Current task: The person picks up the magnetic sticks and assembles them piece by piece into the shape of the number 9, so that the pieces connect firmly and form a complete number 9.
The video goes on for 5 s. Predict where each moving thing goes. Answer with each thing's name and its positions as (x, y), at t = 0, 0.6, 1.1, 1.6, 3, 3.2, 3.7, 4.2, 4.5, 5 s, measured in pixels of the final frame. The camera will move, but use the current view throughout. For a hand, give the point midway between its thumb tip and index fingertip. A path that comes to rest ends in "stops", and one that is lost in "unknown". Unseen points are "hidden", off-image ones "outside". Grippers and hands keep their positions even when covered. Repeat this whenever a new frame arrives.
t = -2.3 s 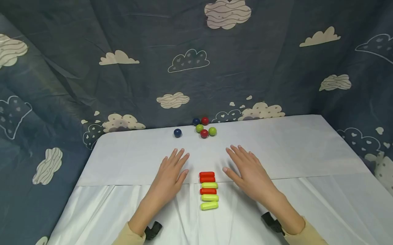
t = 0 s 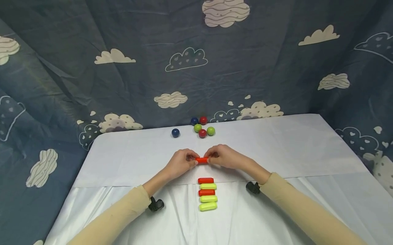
red magnetic stick: (202, 161) (202, 149) stops
green ball: (211, 131) (211, 131) (211, 131) (212, 131) (212, 146) stops
red ball: (203, 133) (203, 133) (203, 133) (203, 133) (203, 133) (203, 133) (203, 133) (202, 134) (196, 135) (190, 147)
left hand: (204, 159) (204, 148) (204, 148) (205, 148) (204, 148) (204, 148) (208, 133) (209, 134) (203, 135) (196, 147)
right hand: (212, 159) (211, 149) (218, 133) (216, 132) (216, 147) stops

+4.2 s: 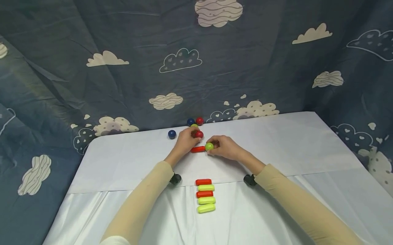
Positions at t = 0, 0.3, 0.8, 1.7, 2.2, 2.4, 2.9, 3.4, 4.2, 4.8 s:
red magnetic stick: (203, 182) (203, 182) (203, 182) (203, 182) (204, 182) (204, 181) (201, 176) (189, 161) stops
red ball: (199, 135) (193, 136) (186, 148) stops
left hand: (206, 135) (200, 136) (193, 148) (191, 146) (209, 179) (210, 180) (205, 175) (195, 160) (193, 156) (178, 133)

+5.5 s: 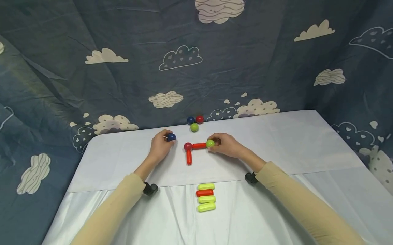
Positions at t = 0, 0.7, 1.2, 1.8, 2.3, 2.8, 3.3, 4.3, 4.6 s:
blue ball: (171, 137) (187, 169) (188, 171) (188, 170) (188, 167) (189, 164) stops
left hand: (180, 137) (193, 168) (194, 171) (195, 170) (195, 168) (194, 164) stops
right hand: (214, 145) (214, 145) (213, 140) (197, 158) (196, 155) (196, 154) (196, 154) (212, 184) (212, 185)

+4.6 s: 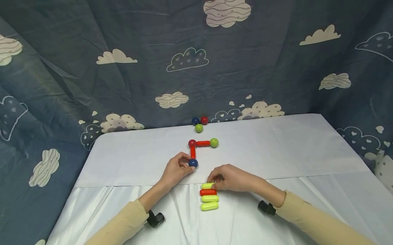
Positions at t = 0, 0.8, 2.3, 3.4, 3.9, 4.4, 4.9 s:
red magnetic stick: (208, 192) (208, 192) (207, 192) (218, 156) (217, 153) stops
yellow magnetic stick: (209, 186) (204, 163) stops
right hand: (216, 185) (212, 163) (214, 191) (224, 155) (222, 151) stops

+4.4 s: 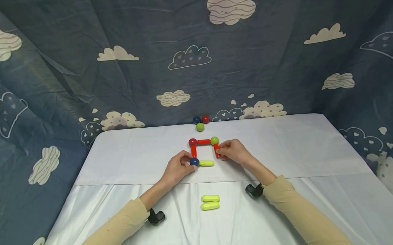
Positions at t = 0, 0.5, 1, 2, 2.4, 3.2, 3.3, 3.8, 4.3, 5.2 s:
green ball: (200, 127) (200, 127) (200, 127) (200, 127) (201, 125) (214, 142) (216, 146) (219, 163) stops
left hand: (200, 162) (200, 162) (200, 162) (200, 162) (200, 161) (200, 162) (200, 162) (200, 162) (200, 161) (212, 163)
right hand: (223, 150) (224, 149) (226, 141) (203, 126) (205, 125) (218, 141) (219, 147) (223, 163) stops

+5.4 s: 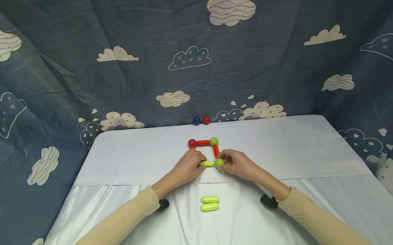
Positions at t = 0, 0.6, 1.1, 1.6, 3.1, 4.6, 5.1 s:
yellow magnetic stick: (210, 199) (210, 199) (210, 199) (210, 199) (210, 199) (217, 184) (219, 173)
right hand: (223, 164) (222, 164) (223, 158) (221, 151) (226, 164) (221, 184) (225, 173)

